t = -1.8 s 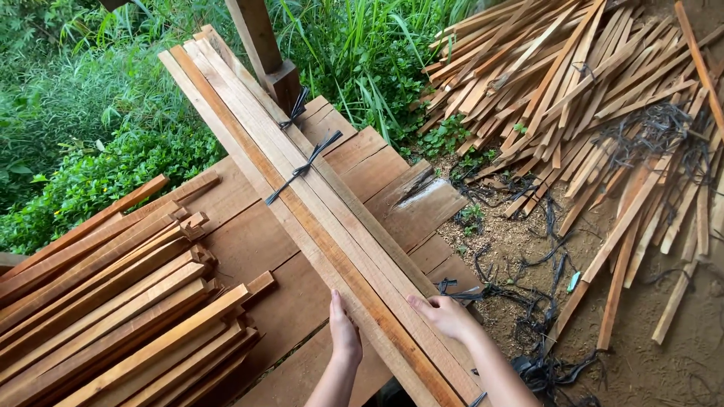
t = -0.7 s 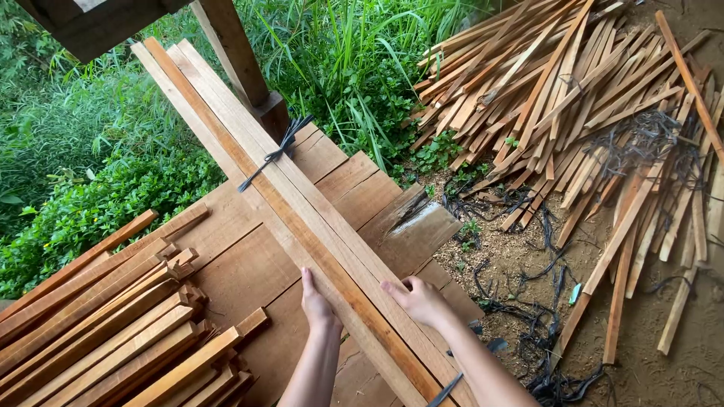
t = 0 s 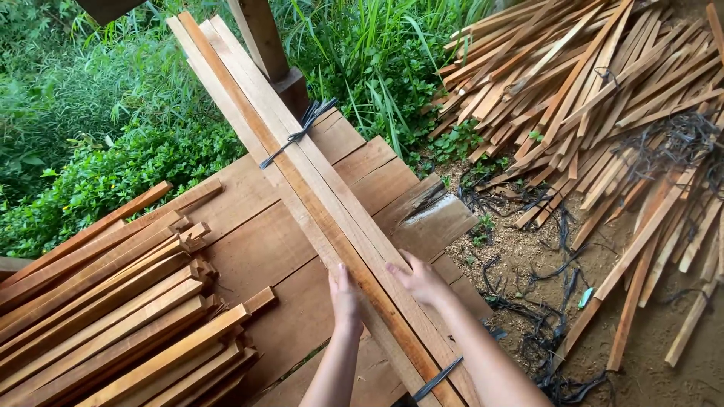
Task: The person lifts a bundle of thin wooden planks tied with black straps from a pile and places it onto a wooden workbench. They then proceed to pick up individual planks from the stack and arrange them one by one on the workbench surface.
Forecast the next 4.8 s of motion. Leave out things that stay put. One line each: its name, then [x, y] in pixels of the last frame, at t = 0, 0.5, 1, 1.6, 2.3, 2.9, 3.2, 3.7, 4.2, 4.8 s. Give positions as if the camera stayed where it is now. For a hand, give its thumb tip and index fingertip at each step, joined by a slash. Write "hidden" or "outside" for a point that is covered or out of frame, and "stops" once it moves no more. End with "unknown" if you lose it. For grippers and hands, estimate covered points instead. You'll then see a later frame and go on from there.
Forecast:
bundle of wooden planks tied with black straps: [351, 251] [351, 250] [349, 248] [352, 248] [361, 255] [362, 257] [363, 266] stops
left hand: [340, 267]/[337, 261] [334, 275]/[332, 263] [327, 285]/[336, 270] [347, 305]/[373, 292] [376, 350]/[409, 338] [381, 347]/[405, 341] [331, 348]/[319, 332] outside outside outside
right hand: [385, 265]/[403, 252] [384, 267]/[391, 249] [398, 260]/[397, 249] [399, 261]/[384, 262] [445, 313]/[433, 312] [446, 313]/[436, 311] [451, 300]/[456, 283] outside outside outside

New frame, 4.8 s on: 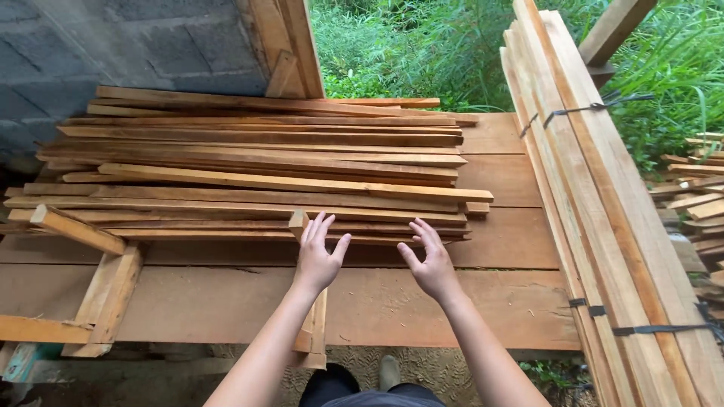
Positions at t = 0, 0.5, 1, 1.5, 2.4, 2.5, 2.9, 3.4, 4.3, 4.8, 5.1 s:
light golden wooden plank: [294, 183] [294, 183] [294, 183] [294, 183] [294, 183] [294, 183] [294, 183] [294, 183] [258, 203] [201, 288] [230, 302]
left hand: [347, 238]/[331, 217] [250, 235]/[242, 220] [171, 232]/[170, 219] [158, 232]/[158, 220] [158, 223]/[162, 214] [160, 222]/[163, 213] [164, 229]/[170, 223] [190, 214]/[193, 207] [186, 192]/[190, 173] [107, 275]/[116, 263] [157, 298]/[160, 284]
right hand: [400, 247]/[411, 223] [302, 232]/[313, 211] [269, 232]/[292, 216] [267, 236]/[298, 221] [208, 233]/[234, 218] [201, 232]/[226, 217] [193, 231]/[218, 218] [228, 206]/[251, 193] [202, 184]/[215, 167] [166, 272]/[207, 251] [206, 294]/[233, 280]

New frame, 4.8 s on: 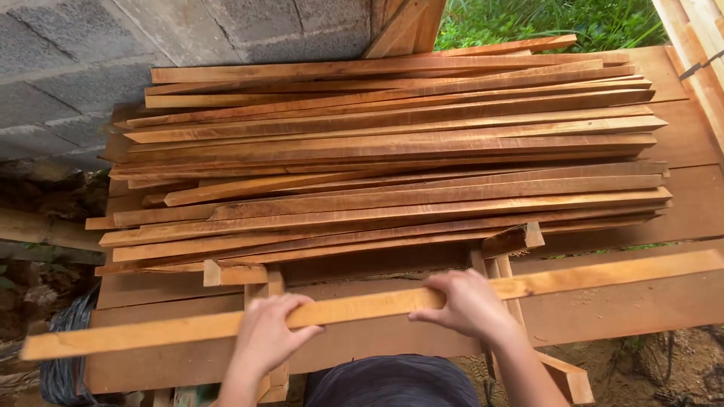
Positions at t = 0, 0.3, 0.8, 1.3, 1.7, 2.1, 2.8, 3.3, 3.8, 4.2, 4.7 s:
light golden wooden plank: [373, 305] [375, 304] [368, 277] [376, 313] [381, 348] [380, 349] [381, 351] [383, 348] [383, 347] [384, 346] [378, 346]
left hand: [318, 329]/[309, 309] [332, 326]/[322, 307] [337, 289]/[323, 267] [340, 323]/[332, 305] [342, 355]/[332, 336] [344, 359]/[336, 339] [345, 359]/[335, 337] [358, 350]/[349, 332] [358, 347]/[350, 334] [356, 335]/[355, 333] [360, 332]/[353, 335]
right hand: [411, 321]/[425, 280] [395, 316]/[408, 292] [388, 279]/[401, 258] [398, 314]/[412, 296] [400, 350]/[415, 332] [399, 352]/[416, 337] [398, 355]/[415, 336] [397, 347]/[407, 336] [387, 351]/[404, 333] [383, 350]/[408, 341] [383, 338]/[402, 335]

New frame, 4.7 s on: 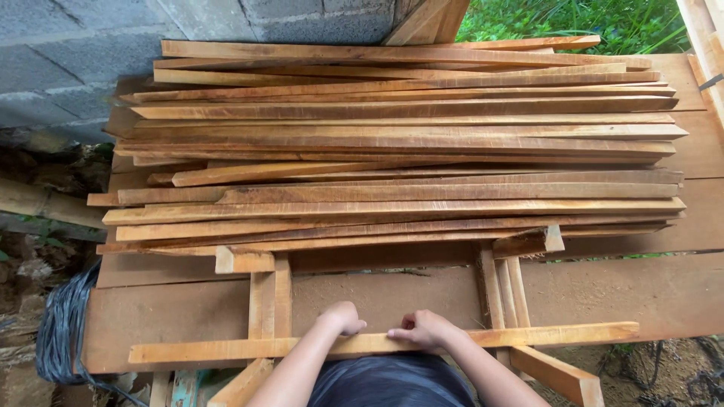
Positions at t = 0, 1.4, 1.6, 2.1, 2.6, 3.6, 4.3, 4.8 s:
brown wooden plank with a jagged end: [446, 192] [422, 200] [401, 222] [389, 296] [382, 277] [395, 329] [399, 329] [401, 326]
left hand: [364, 327]/[356, 330] [334, 212]/[340, 188] [339, 241]/[319, 201] [363, 312]/[357, 290] [343, 288]/[339, 269] [357, 350]/[343, 315] stops
right hand: [390, 335]/[407, 333] [434, 211]/[438, 189] [430, 232]/[428, 205] [394, 317]/[397, 278] [404, 280]/[407, 267] [395, 340]/[409, 318] [391, 343]/[411, 320] [391, 334]/[411, 319]

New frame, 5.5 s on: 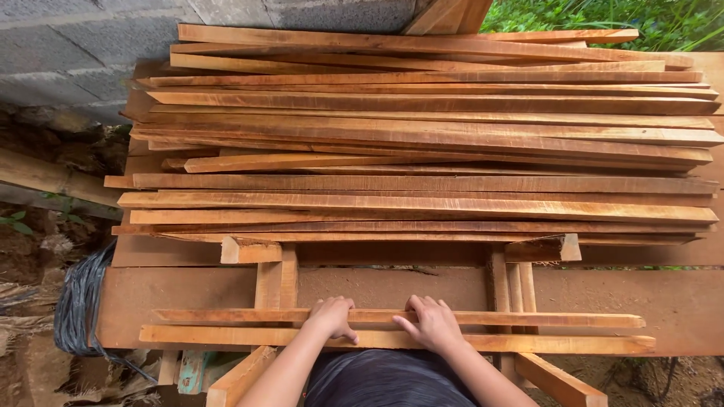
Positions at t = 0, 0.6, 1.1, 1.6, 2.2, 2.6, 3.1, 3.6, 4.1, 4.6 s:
long tan wooden plank: [421, 183] [421, 183] [421, 183] [421, 183] [411, 182] [407, 193] [398, 199] [388, 321] [403, 286] [411, 290]
left hand: [356, 345]/[350, 308] [360, 344]/[354, 310] [355, 342]/[352, 311] [371, 215]/[363, 198] [361, 196]/[340, 173] [359, 206]/[336, 173] [344, 207]/[329, 182] [350, 332]/[337, 306] [345, 295]/[334, 274] [374, 359]/[369, 330]
right hand: [395, 319]/[411, 310] [395, 331]/[416, 315] [392, 335]/[415, 318] [415, 206]/[427, 194] [421, 195]/[442, 170] [416, 202]/[443, 187] [443, 209]/[457, 184] [436, 331]/[442, 306] [416, 292]/[426, 272] [390, 292]/[395, 278]

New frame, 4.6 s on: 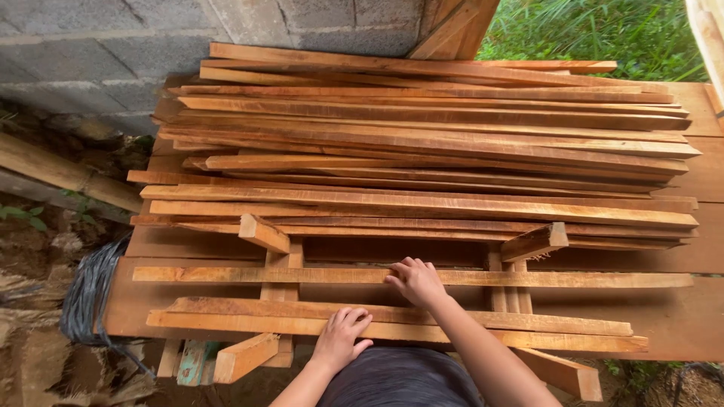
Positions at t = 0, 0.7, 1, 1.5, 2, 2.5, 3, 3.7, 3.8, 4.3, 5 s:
long tan wooden plank: [407, 277] [405, 299] [407, 297] [407, 297] [409, 298] [414, 299] [413, 299] [401, 304] stops
long reddish-brown plank with a dark edge: [420, 149] [420, 149] [420, 149] [420, 149] [420, 149] [420, 149] [420, 149] [420, 149] [420, 149] [405, 141] [398, 164]
left hand: [370, 343]/[367, 317] [368, 340]/[366, 316] [369, 340]/[367, 315] [368, 339]/[367, 314] [369, 339]/[367, 314] [368, 339]/[367, 314] [371, 332]/[368, 308] [378, 237]/[375, 231] [372, 208]/[370, 202] [364, 155]/[355, 125] [341, 173]/[339, 155]
right hand: [388, 279]/[392, 268] [383, 303]/[397, 289] [384, 304]/[398, 288] [381, 303]/[391, 286] [382, 301]/[391, 288] [374, 311]/[399, 295] [371, 312]/[398, 300] [409, 220]/[415, 215] [418, 199]/[427, 189] [441, 154]/[451, 128] [434, 178]/[455, 160]

